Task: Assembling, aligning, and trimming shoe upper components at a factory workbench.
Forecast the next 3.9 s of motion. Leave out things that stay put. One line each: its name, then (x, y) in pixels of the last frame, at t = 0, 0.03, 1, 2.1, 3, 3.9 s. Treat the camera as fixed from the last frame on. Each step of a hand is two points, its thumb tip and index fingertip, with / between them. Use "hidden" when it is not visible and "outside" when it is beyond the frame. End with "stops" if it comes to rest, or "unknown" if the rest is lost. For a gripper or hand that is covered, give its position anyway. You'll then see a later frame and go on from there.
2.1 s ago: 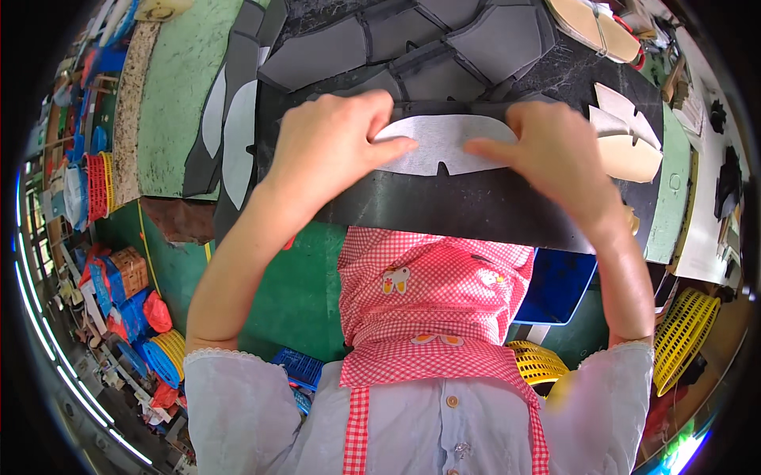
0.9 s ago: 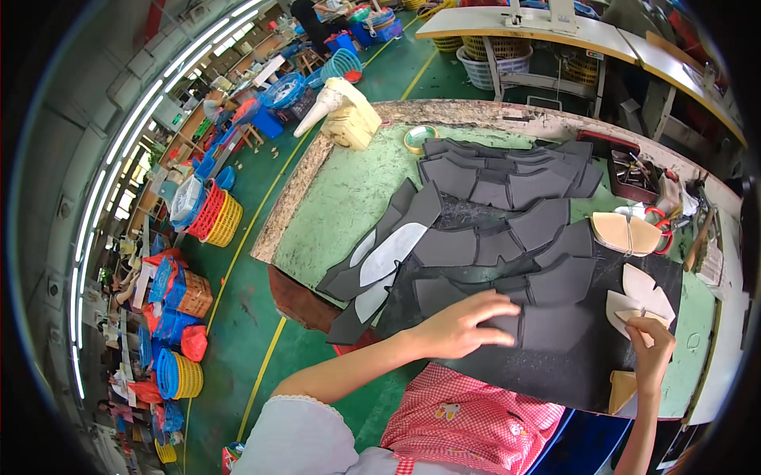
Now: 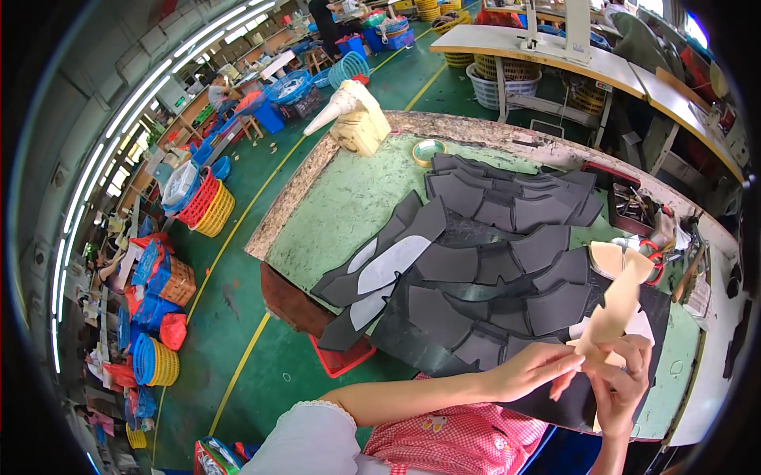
white notched adhesive patch: (614, 311) (602, 315) (597, 384) (506, 395) (508, 409) (511, 420)
tan backing paper: hidden hidden hidden (539, 378) (548, 388) (534, 395)
left hand: (578, 353)/(568, 384) (577, 354)/(565, 382) (476, 362)/(493, 353) (477, 394)/(497, 367) (483, 405)/(504, 379) (495, 419)/(524, 403)
right hand: (583, 377)/(588, 366) (581, 376)/(587, 365) (647, 369)/(633, 369) (540, 402)/(545, 391) (544, 405)/(546, 395) (535, 413)/(542, 405)

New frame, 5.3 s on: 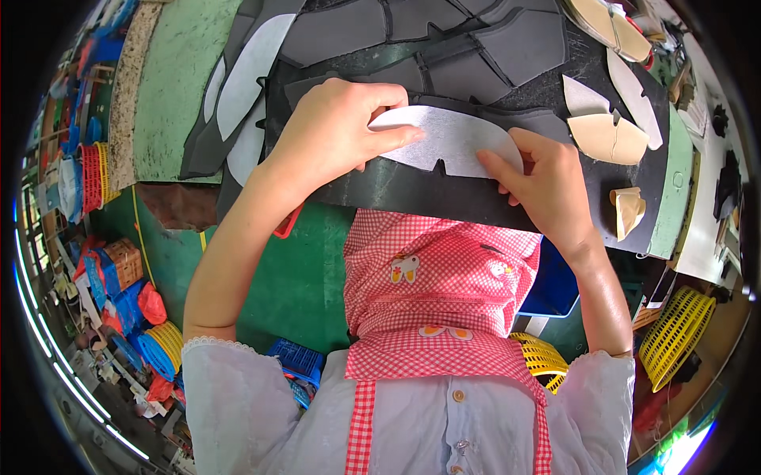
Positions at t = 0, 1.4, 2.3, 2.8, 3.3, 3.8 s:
white notched adhesive patch: (445, 140) (239, 126) stops
dark grey shoe upper panel: (445, 109) (242, 107) stops
white notched adhesive patch: (608, 138) (597, 111) (669, 125) (575, 82) (585, 105) (578, 175)
dark grey shoe upper panel: (458, 71) (443, 60) (439, 136) stops
left hand: (417, 135)/(383, 126) (452, 100)/(482, 51) (620, 141)/(607, 173) (602, 160)/(582, 164) (599, 204)/(566, 190) (571, 233)/(540, 237)
right hand: (483, 156)/(508, 170) (600, 129)/(604, 120) (656, 185)/(665, 173) (589, 177)/(592, 156) (582, 204)/(579, 182) (559, 242)/(558, 232)

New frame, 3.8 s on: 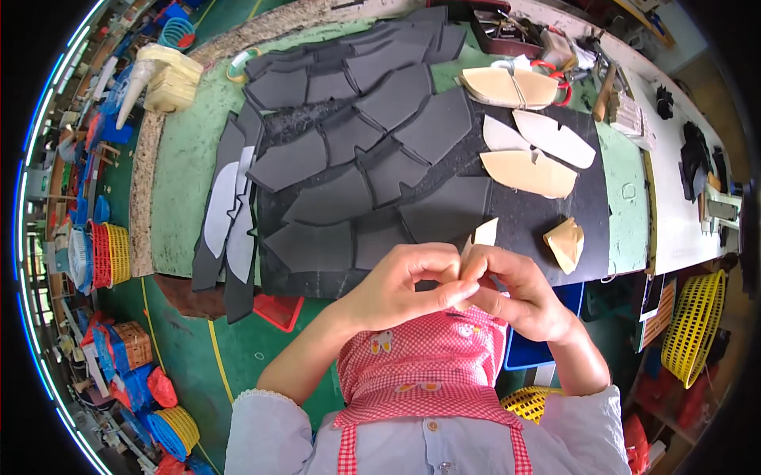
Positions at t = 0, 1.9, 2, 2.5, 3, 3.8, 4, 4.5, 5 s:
white notched adhesive patch: (478, 243) (392, 239) (391, 241) (244, 216) stops
dark grey shoe upper panel: (378, 236) (388, 213) (392, 212) (246, 193) stops
white notched adhesive patch: (528, 172) (528, 172) (528, 172) (509, 165) (515, 169) (446, 163) (444, 157) (468, 249) (401, 213)
dark grey shoe upper panel: (390, 169) (390, 169) (390, 169) (390, 169) (389, 203) (376, 209) stops
left hand: (470, 291)/(450, 300) (353, 257)/(327, 253) (346, 248)/(326, 225) (239, 220)/(224, 187) (435, 245)/(455, 205) (484, 225)/(478, 234) (482, 247)/(474, 240) (446, 257)/(447, 252) (298, 207)/(380, 200)
right hand: (469, 299)/(468, 292) (422, 234)/(456, 224) (443, 232)/(481, 226) (514, 182)/(518, 168) (527, 169)/(521, 163) (499, 228)/(493, 217) (494, 243)/(493, 230) (530, 215)/(517, 220) (446, 223)/(449, 212)

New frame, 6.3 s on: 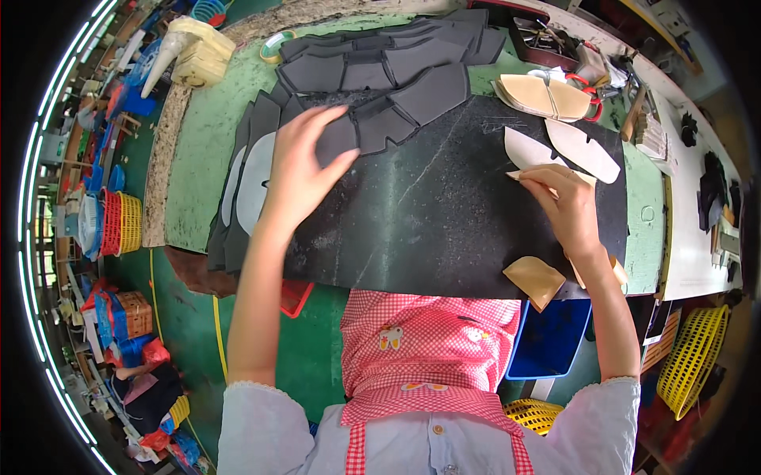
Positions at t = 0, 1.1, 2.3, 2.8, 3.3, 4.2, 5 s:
white notched adhesive patch: (549, 177) (623, 153) (446, 293) (429, 206) (425, 205) (250, 172) (236, 171)
dark grey shoe upper panel: (378, 123) (420, 205) (420, 205) (420, 205) (415, 184) (242, 158) (232, 157)
stack of dark grey shoe upper panels: (371, 69) (371, 69) (371, 69) (371, 69) (371, 69) (377, 61) (397, 111)
left hand: (351, 155)/(340, 113) (586, 214)/(563, 213) (388, 291)/(419, 257) (381, 190)/(394, 208) (372, 223)/(350, 211) (266, 186)/(243, 158) (402, 155)/(418, 103)
right hand: (527, 188)/(528, 177) (652, 193)/(649, 178) (588, 227)/(586, 239) (457, 193)/(465, 190) (454, 183)/(486, 163) (373, 81)/(386, 39) (536, 213)/(545, 195)

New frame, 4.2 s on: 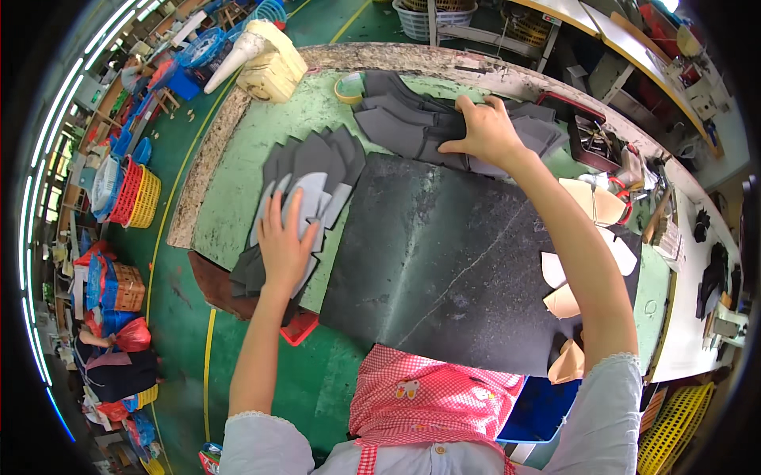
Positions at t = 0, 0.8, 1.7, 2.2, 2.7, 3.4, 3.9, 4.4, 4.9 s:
stack of dark grey shoe upper panels: (449, 134) (471, 199) (458, 214) stops
white notched adhesive patch: (562, 302) (572, 293) (648, 295) (548, 310) (535, 278) (480, 288) (469, 292) (473, 293) (305, 236)
dark grey shoe upper panel: hidden hidden (463, 286) (461, 298) (461, 298) (461, 298) (473, 269) (475, 271) (311, 219)
left hand: (314, 226)/(297, 193) (457, 233)/(485, 190) (547, 356)/(555, 316) (533, 310)/(529, 332) (551, 328)/(524, 329) (424, 250)/(461, 253) (447, 292)/(413, 292) (454, 287)/(464, 256) (423, 237)/(424, 180)
right hand: (441, 152)/(459, 112) (560, 302)/(570, 288) (677, 302)/(679, 291) (538, 324)/(538, 315) (549, 315)/(552, 310) (513, 299)/(519, 300) (490, 293)/(506, 288) (483, 345)/(488, 311) (559, 308)/(563, 299)

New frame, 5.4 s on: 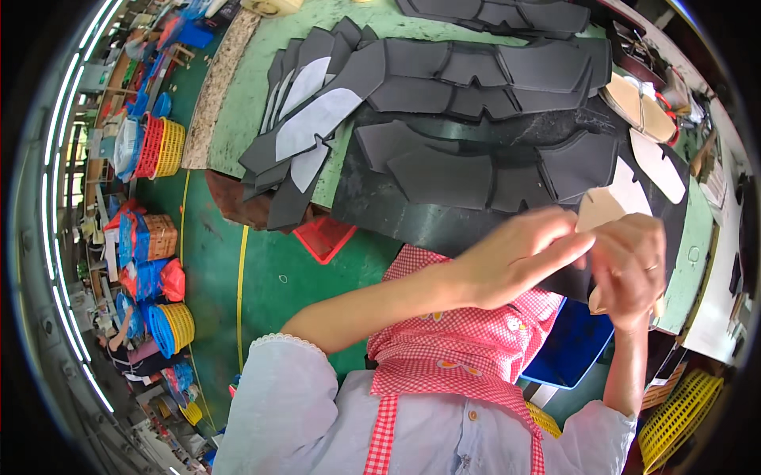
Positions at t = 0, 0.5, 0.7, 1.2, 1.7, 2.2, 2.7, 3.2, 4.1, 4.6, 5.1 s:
white notched adhesive patch: (598, 214) (568, 198) (550, 199) (597, 250) (503, 145) (515, 145) (509, 151) (524, 184) (383, 117) (354, 114) (354, 114)
dark grey shoe upper panel: (517, 184) (517, 184) (517, 184) (517, 184) (517, 184) (517, 184) (517, 184) (517, 184) (396, 96) (358, 94) (358, 94)
dark grey shoe upper panel: (476, 148) (476, 148) (476, 148) (476, 148) (476, 148) (476, 148) (476, 148) (476, 148) (476, 148) (507, 179) (501, 181)
white notched adhesive patch: (629, 190) (629, 190) (629, 190) (629, 190) (629, 190) (629, 190) (629, 190) (629, 190) (629, 187) (649, 181) (642, 196)
left hand: (585, 256)/(577, 257) (590, 276)/(570, 285) (572, 295)/(563, 285) (587, 310)/(557, 306) (420, 158)/(476, 125) (459, 153)/(494, 115) (454, 155)/(489, 110) (511, 166)/(491, 196) (350, 137)/(341, 120) (538, 239)/(546, 195) (587, 234)/(571, 247)
right hand: (594, 253)/(597, 239) (592, 279)/(597, 263) (587, 291)/(587, 274) (581, 308)/(586, 293) (576, 268)/(580, 215) (570, 221)/(553, 204) (589, 245)/(583, 248) (554, 181)/(560, 182) (623, 202)/(638, 185) (648, 184)/(643, 185) (623, 202)/(633, 188)

